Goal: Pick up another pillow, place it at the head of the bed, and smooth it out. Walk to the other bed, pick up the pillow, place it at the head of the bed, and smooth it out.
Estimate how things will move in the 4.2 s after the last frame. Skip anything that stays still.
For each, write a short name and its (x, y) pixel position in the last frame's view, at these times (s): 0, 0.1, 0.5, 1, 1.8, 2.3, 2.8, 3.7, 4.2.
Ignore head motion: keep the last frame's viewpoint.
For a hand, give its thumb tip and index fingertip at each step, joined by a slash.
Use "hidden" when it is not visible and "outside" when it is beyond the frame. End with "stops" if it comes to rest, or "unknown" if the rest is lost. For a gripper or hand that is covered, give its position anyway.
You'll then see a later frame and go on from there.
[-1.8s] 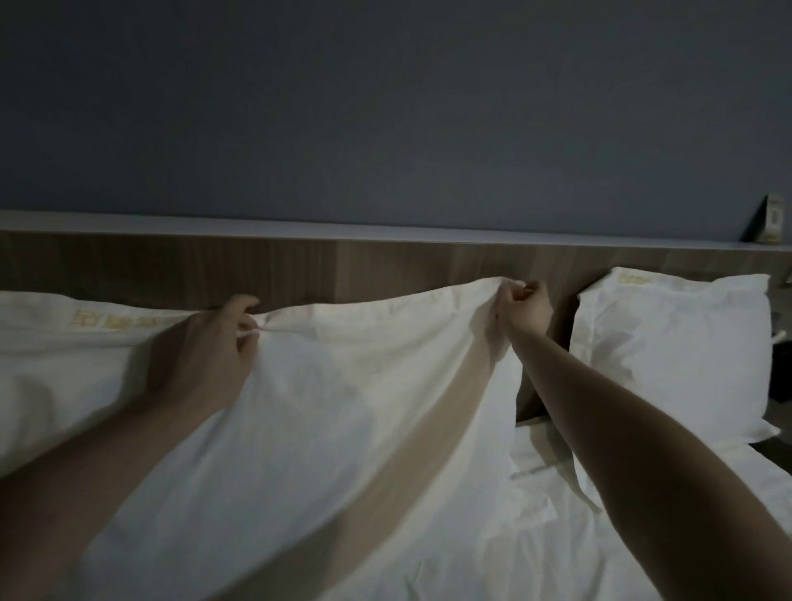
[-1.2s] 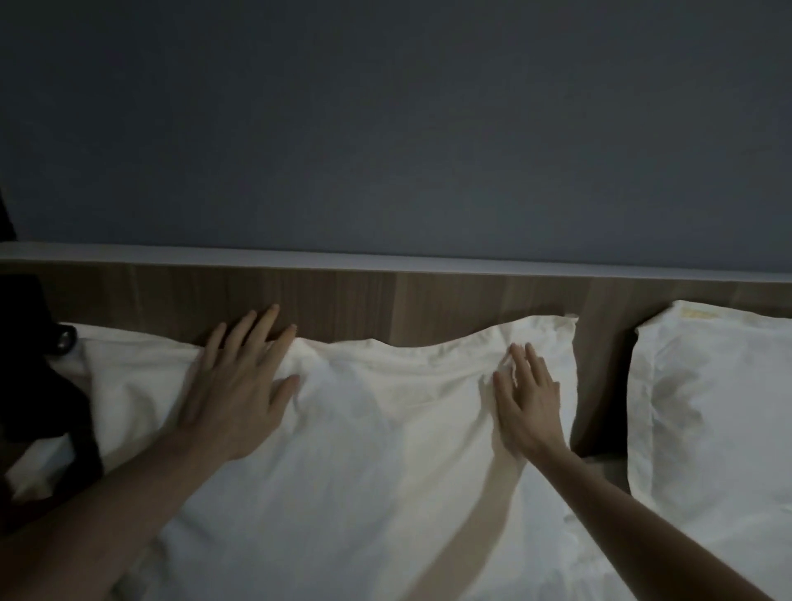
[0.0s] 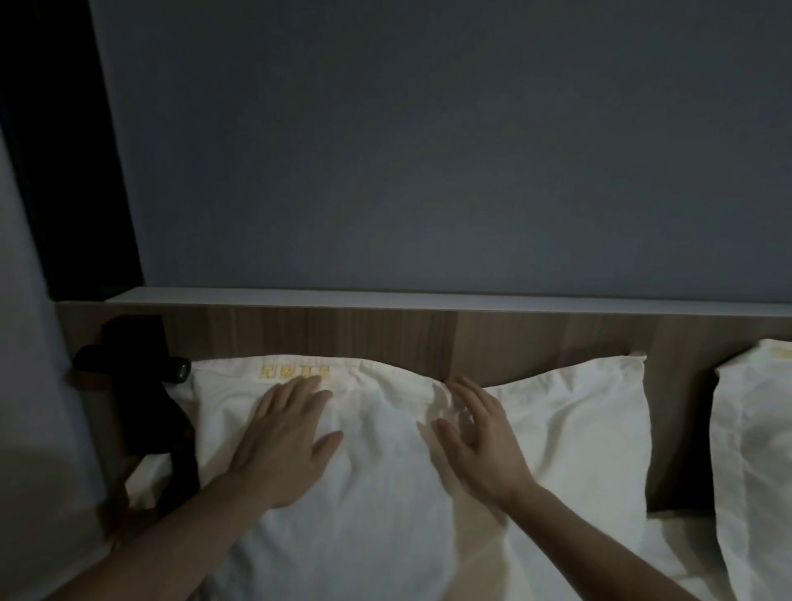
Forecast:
left hand: (334, 430)/(323, 398) (324, 447)/(315, 411) outside outside unknown
right hand: (441, 420)/(450, 383) (441, 447)/(451, 406) outside outside unknown

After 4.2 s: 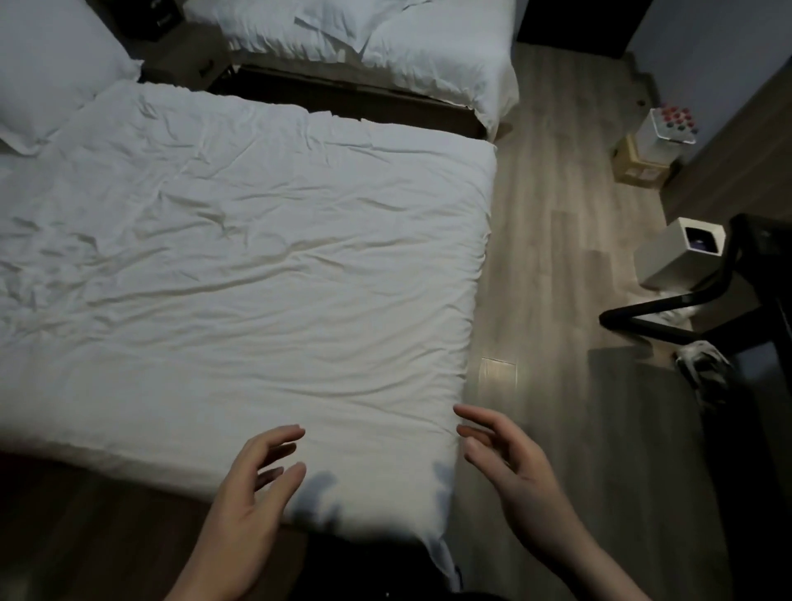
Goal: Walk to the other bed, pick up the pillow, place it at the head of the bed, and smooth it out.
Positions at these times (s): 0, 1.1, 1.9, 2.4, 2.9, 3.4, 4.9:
left hand: (305, 468)/(310, 439) (608, 258)/(607, 240) (582, 86)/(581, 74) (605, 28)/(602, 18) outside outside outside
right hand: (467, 444)/(457, 413) (703, 270)/(697, 249) (648, 104)/(644, 87) (659, 21)/(656, 7) outside outside outside

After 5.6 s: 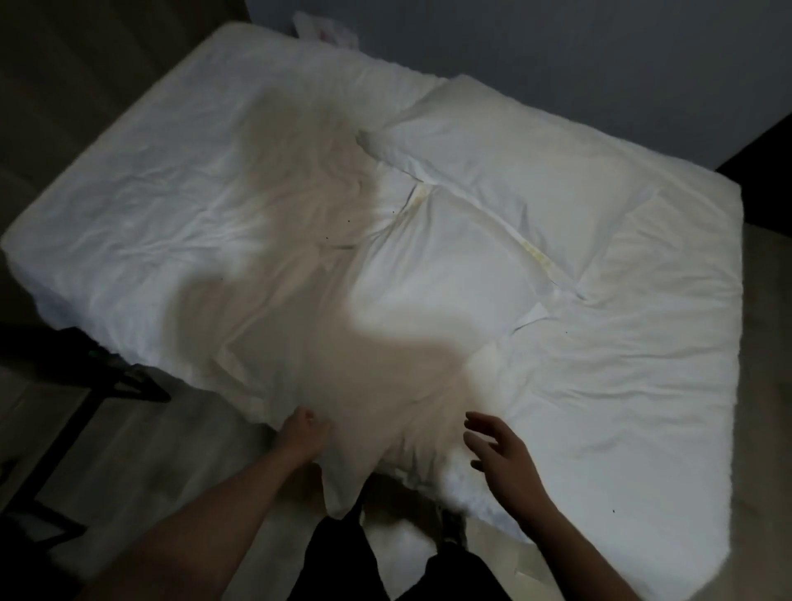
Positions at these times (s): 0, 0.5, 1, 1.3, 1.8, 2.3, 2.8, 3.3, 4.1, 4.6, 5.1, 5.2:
white pillow with yellow lettering: (390, 328) (393, 322) (379, 355) (383, 371) (414, 408) (438, 393) (469, 451) (447, 455) (434, 474) (382, 477) (223, 512) (211, 502)
left hand: (338, 417)/(315, 418) (347, 373)/(318, 388) (402, 408)/(371, 386) (426, 467)/(424, 429) outside outside/(296, 550) (446, 477)/(436, 424) (333, 505)/(309, 494) (423, 544)/(375, 479) (375, 447)/(353, 506) (100, 519)/(126, 540) outside/(57, 535)
right hand: (465, 435)/(464, 416) (437, 427)/(440, 412) (478, 427)/(483, 397) (519, 388)/(524, 341) (534, 329)/(523, 329) (565, 425)/(577, 424) (501, 503)/(507, 465) (596, 451)/(592, 401) (483, 473)/(501, 476) (615, 354)/(639, 289) (444, 355)/(443, 283) (401, 322)/(414, 257)

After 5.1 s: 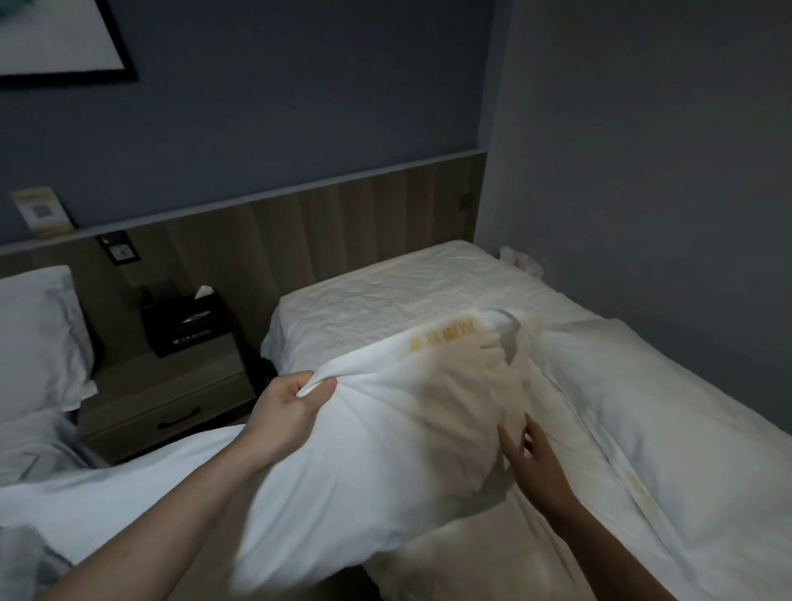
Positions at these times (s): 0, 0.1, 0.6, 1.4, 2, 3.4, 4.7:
white pillow with yellow lettering: (328, 459) (327, 444) (274, 313) (211, 310) (239, 263) (234, 298) (284, 268)
left hand: (335, 380)/(317, 409) (312, 360)/(306, 387) (198, 265)/(217, 265) (210, 241)/(209, 248) (213, 237)/(217, 249) (238, 256)/(237, 268) (264, 225)/(254, 238)
right hand: (493, 426)/(516, 408) (478, 399)/(503, 382) (374, 330)/(395, 353) (321, 245)/(343, 234) (302, 202)/(304, 206) (291, 263)/(296, 268) (314, 225)/(321, 230)

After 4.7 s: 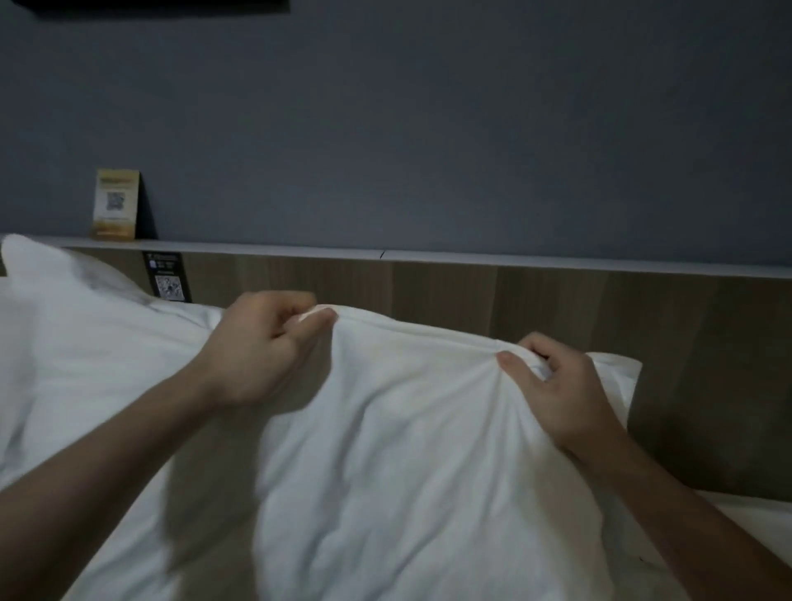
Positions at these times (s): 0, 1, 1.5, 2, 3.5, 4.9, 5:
white pillow with yellow lettering: (340, 465) (437, 407) (438, 403) (428, 408) (430, 433) (437, 416) (438, 415)
left hand: (336, 306)/(292, 334) (378, 315)/(365, 323) (345, 299)/(340, 306) (341, 304)/(338, 310) (282, 389)/(277, 393) (348, 314)/(350, 314) (348, 316)/(350, 313)
right hand: (504, 352)/(522, 375) (535, 329)/(539, 338) (549, 300)/(554, 300) (623, 329)/(625, 336) (607, 408)/(615, 420) (555, 324)/(554, 323) (553, 327)/(552, 325)

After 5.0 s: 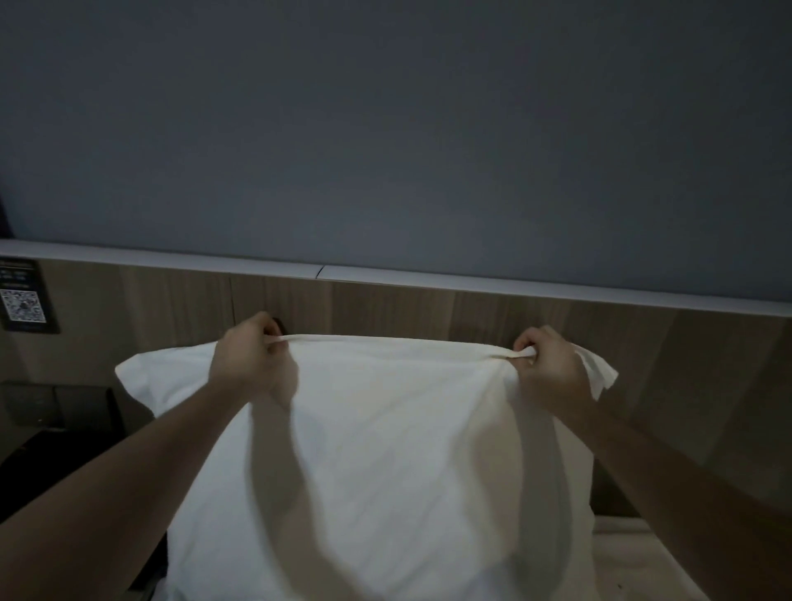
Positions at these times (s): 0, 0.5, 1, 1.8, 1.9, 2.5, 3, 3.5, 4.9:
white pillow with yellow lettering: (384, 471) (378, 481) (378, 478) (377, 484) (378, 484) (376, 486) (364, 482) (373, 489) (373, 491)
left hand: (275, 346)/(277, 342) (300, 425)/(284, 376) (303, 407)/(277, 358) (287, 560)/(279, 480) (266, 578)/(269, 489) (211, 561)/(182, 513) (241, 513)/(207, 492) outside (253, 543)/(198, 486)
right hand: (515, 360)/(514, 359) (501, 416)/(520, 381) (498, 394)/(530, 355) (487, 529)/(510, 477) (485, 539)/(509, 486) (531, 534)/(572, 502) (520, 541)/(567, 525) (507, 551)/(563, 543) (509, 536)/(561, 533)

